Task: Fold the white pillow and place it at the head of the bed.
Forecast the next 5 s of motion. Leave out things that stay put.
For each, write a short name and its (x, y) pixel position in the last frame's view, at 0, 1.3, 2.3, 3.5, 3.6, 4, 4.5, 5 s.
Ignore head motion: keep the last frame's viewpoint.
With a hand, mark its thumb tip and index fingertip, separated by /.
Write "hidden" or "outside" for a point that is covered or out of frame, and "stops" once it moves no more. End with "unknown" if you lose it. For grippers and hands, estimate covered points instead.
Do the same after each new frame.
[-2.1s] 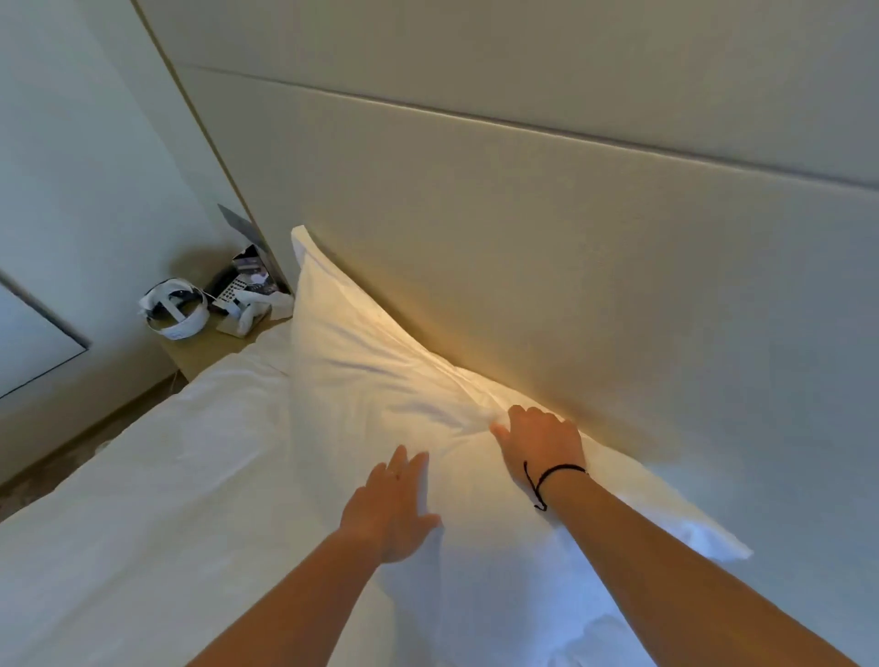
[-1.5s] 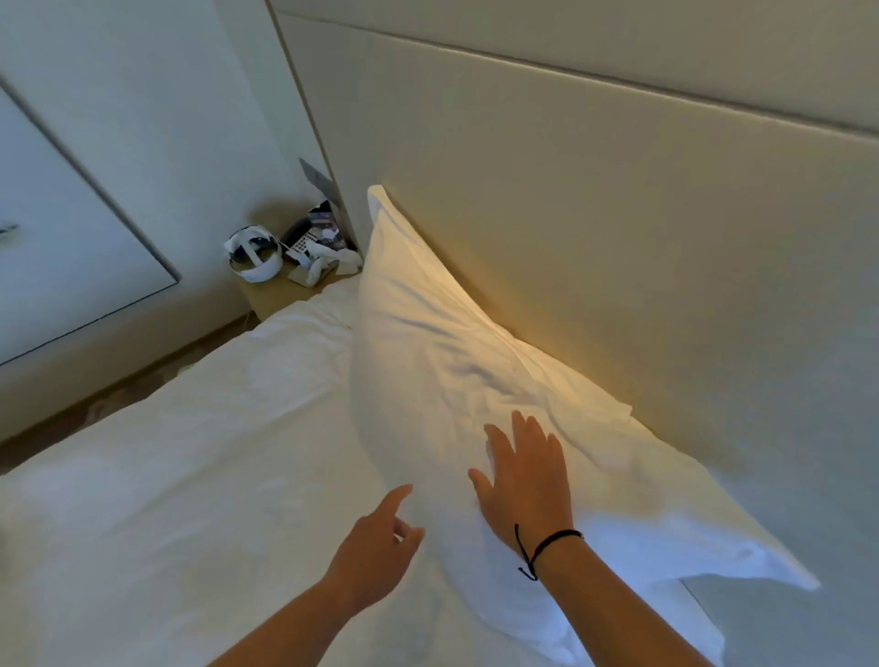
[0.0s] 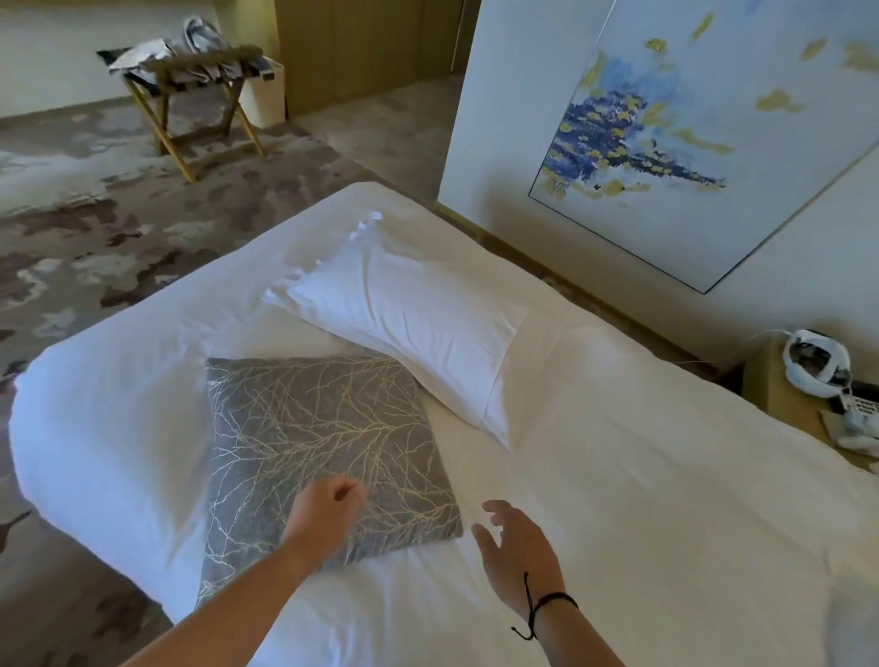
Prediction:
small white pillow: (405, 316) (396, 311) (457, 368) (631, 641) (634, 643) (619, 618) (613, 603) (602, 607)
left hand: (354, 493)/(347, 520) (373, 403)/(365, 378) (415, 441)/(429, 392) (681, 616)/(667, 588) (681, 615)/(664, 591) (692, 606)/(683, 587) (695, 574)/(690, 551) (642, 600)/(667, 543)
right hand: (476, 521)/(481, 502) (450, 369)/(445, 343) (510, 441)/(510, 446) outside outside outside outside outside

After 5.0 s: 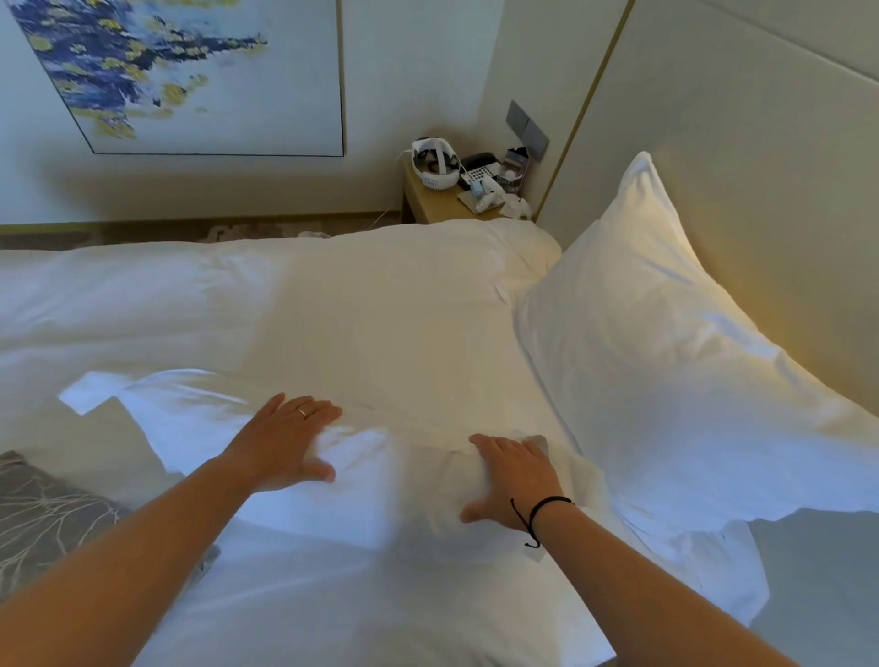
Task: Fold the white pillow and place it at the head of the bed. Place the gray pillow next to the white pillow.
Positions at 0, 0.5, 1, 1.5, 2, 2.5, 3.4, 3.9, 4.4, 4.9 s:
small white pillow: (378, 474) (388, 467) (599, 379) (612, 403) (645, 396) (646, 409) (528, 373) stops
gray branch-patterned pillow: (48, 536) (48, 536) (48, 536) (48, 536) (48, 536) (48, 536) (48, 536) (48, 536) outside outside
left hand: (336, 471)/(337, 405) (347, 427)/(339, 429) (597, 288)/(592, 282) (570, 467)/(566, 418) (685, 471)/(678, 428) (678, 486)/(674, 438) outside outside outside outside/(22, 663)
right hand: (459, 515)/(472, 437) (483, 472)/(494, 480) (674, 402)/(711, 432) (684, 435)/(690, 462) (749, 512)/(741, 487) (794, 539)/(787, 526) (327, 572)/(310, 548) (191, 577)/(208, 550) (117, 578)/(159, 562) (141, 579)/(150, 580)

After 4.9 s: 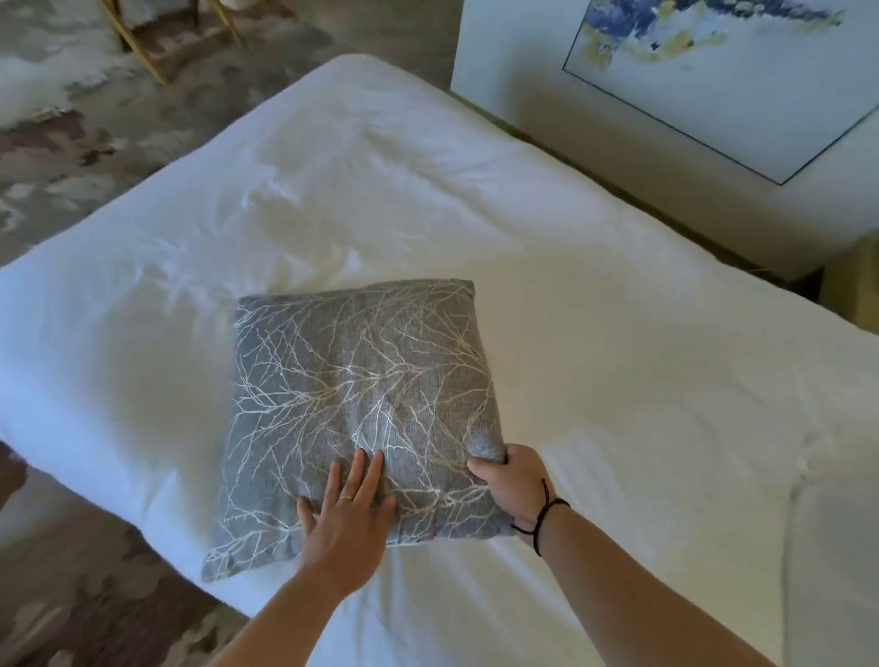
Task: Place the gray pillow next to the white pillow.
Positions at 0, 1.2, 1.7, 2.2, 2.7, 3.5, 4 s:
small white pillow: (835, 564) (835, 564) outside outside outside stops
gray branch-patterned pillow: (360, 413) outside outside outside stops
left hand: (389, 492)/(376, 446) outside outside outside outside outside outside
right hand: (468, 466)/(475, 475) outside outside outside outside outside outside

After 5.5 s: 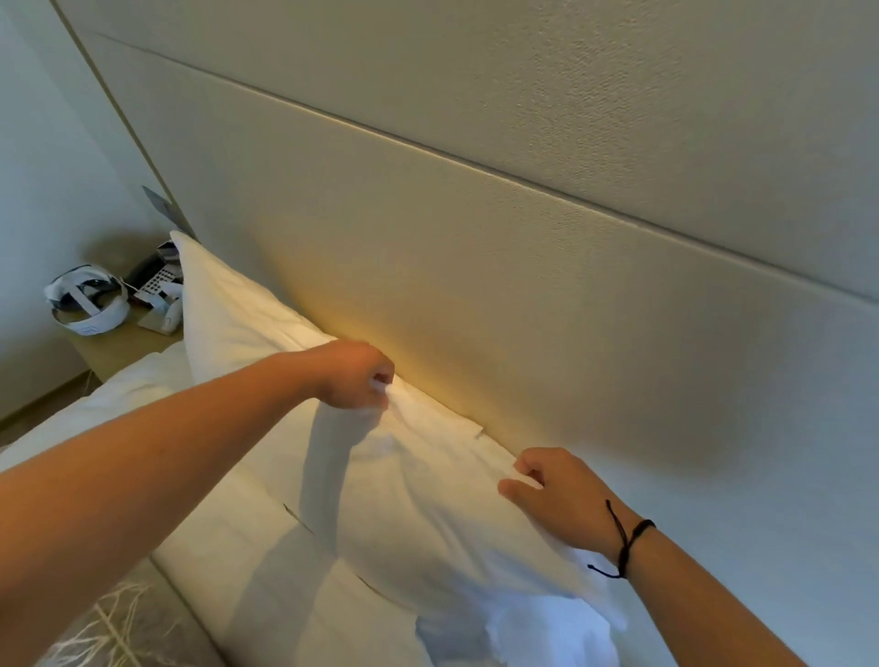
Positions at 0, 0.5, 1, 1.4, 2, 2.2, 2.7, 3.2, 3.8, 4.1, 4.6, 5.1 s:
large white pillow: (378, 461) (385, 460) (339, 440) (315, 431) (306, 407) (312, 405) (333, 423) (349, 403) stops
small white pillow: (261, 564) (261, 564) (261, 564) (261, 564) (261, 564) (261, 564) (227, 528) (245, 566) (224, 561) (251, 595) (265, 589) (259, 588)
left hand: (385, 400)/(376, 396) (377, 361)/(383, 362) (317, 344)/(325, 339) (280, 323)/(284, 310) (265, 274)/(268, 266) (271, 290)/(255, 270) (214, 457)/(229, 425) (194, 497)/(188, 502) (171, 486)/(184, 471) (231, 545)/(248, 521) (263, 511)/(248, 528) (215, 505)/(221, 505)
right hand: (497, 478)/(525, 493) (560, 483)/(554, 473) (399, 406)/(393, 397) (336, 354)/(314, 346) (345, 328)/(333, 333) (342, 329)/(329, 338) (339, 343)/(339, 353) (260, 627)/(306, 592) (248, 581)/(272, 577) (273, 659)/(328, 612) (387, 625)/(420, 653) (340, 623)/(342, 615)

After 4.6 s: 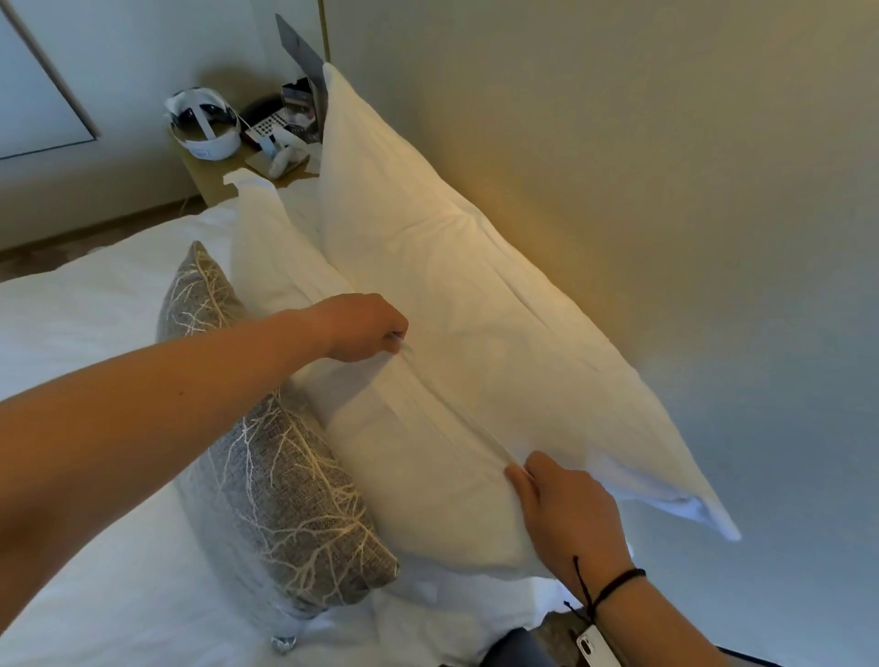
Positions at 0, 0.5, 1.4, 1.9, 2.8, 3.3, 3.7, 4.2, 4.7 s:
small white pillow: (385, 406) (370, 399) (326, 318) (315, 295) (338, 354) (371, 362) (324, 357) stops
gray branch-patterned pillow: (261, 461) (261, 461) (261, 461) (261, 461) (271, 445) (288, 449) (285, 462) (300, 458) (335, 422)
left hand: (396, 340)/(383, 348) (349, 323)/(351, 325) (249, 195)/(259, 187) (247, 126)/(249, 121) (179, 366)/(159, 355) (185, 415)/(168, 403) (183, 448)/(170, 445) (228, 435)/(202, 434) (283, 387)/(261, 395)
right hand: (512, 462)/(538, 494) (456, 451)/(456, 447) (349, 292)/(328, 288) (371, 277)/(350, 278) (312, 266)/(305, 266) (339, 241)/(325, 246) (190, 486)/(191, 376) (282, 441)/(247, 378) (332, 392)/(306, 343)

